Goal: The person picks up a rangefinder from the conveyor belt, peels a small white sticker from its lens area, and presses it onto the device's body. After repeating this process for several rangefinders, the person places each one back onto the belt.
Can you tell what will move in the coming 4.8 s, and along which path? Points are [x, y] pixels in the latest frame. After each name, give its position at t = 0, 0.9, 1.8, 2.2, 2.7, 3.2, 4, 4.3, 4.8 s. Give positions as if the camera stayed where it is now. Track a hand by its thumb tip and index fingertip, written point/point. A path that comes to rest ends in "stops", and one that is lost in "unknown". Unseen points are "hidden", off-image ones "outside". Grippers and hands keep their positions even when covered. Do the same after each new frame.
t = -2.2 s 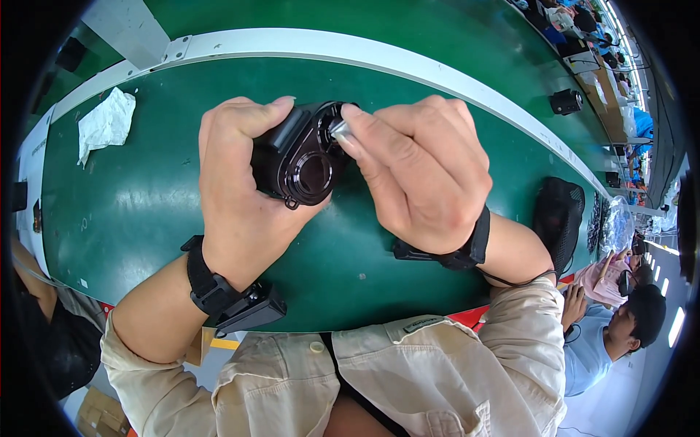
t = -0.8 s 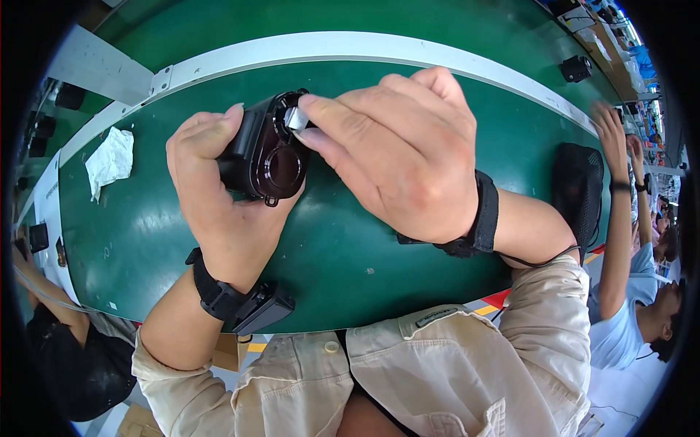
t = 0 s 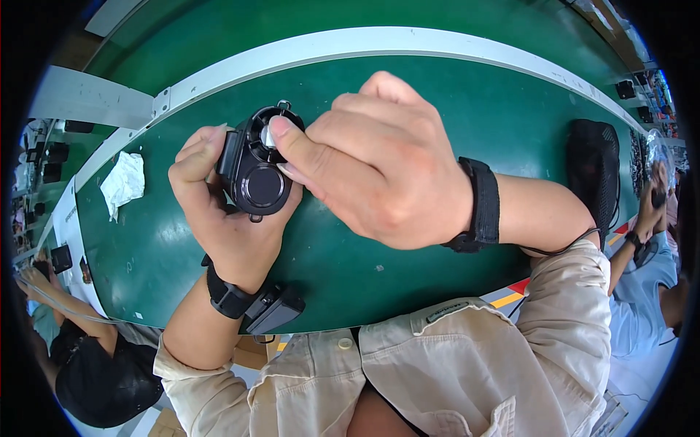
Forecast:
black rangefinder: [259, 164] [275, 174] [269, 171] [269, 165] outside outside stops
black rangefinder: [77, 127] [77, 127] [77, 127] [77, 127] [77, 127] [77, 127] [85, 100] [86, 63] [278, 157]
small silver-white square piece: [269, 137] [290, 150] [282, 146] [281, 144] outside outside stops
small silver-white square piece: hidden hidden hidden hidden hidden hidden [110, 66] outside [288, 123]
left hand: [299, 173]/[220, 140] [321, 186]/[239, 140] [316, 184]/[239, 138] [316, 178]/[238, 127] [310, 154]/[233, 100] [319, 149]/[243, 104] [262, 165]/[203, 130] [257, 132]/[169, 112] [338, 199]/[282, 93]
right hand: [312, 166]/[295, 139] [288, 141]/[245, 117] [283, 129]/[238, 119] [279, 120]/[241, 121] outside outside [120, 92]/[107, 60] [169, 41]/[149, 20] [359, 181]/[240, 101]

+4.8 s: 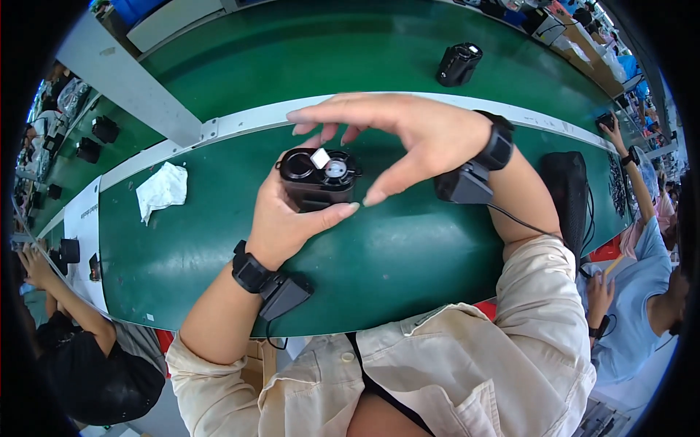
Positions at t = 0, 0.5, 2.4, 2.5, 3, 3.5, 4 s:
black rangefinder: [317, 178] [319, 177] [335, 186] [336, 188] [333, 190] [327, 196] [325, 200]
small silver-white square piece: [319, 158] hidden [327, 161] [325, 166] [331, 167] [319, 175] hidden
left hand: [352, 215]/[315, 137] [351, 206]/[311, 153] [364, 214]/[307, 146] [367, 217]/[310, 151] [367, 219]/[307, 159] [365, 220]/[303, 165] [362, 223]/[300, 170]
right hand: [370, 197]/[301, 137] [334, 160]/[339, 148] [347, 161]/[332, 149] [348, 165]/[331, 153] [334, 139]/[313, 124] [310, 176]/[277, 163] [305, 178]/[275, 167]

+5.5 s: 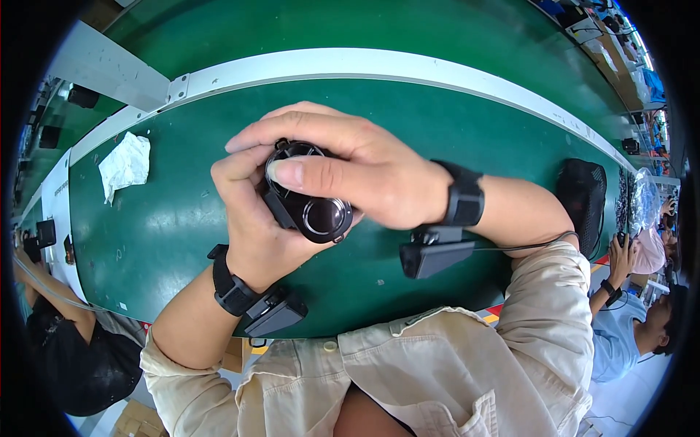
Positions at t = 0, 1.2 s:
black rangefinder: [307, 194] [289, 179]
left hand: [352, 211]/[271, 152] [345, 202]/[266, 136]
right hand: [282, 183]/[241, 149] [314, 179]/[290, 159]

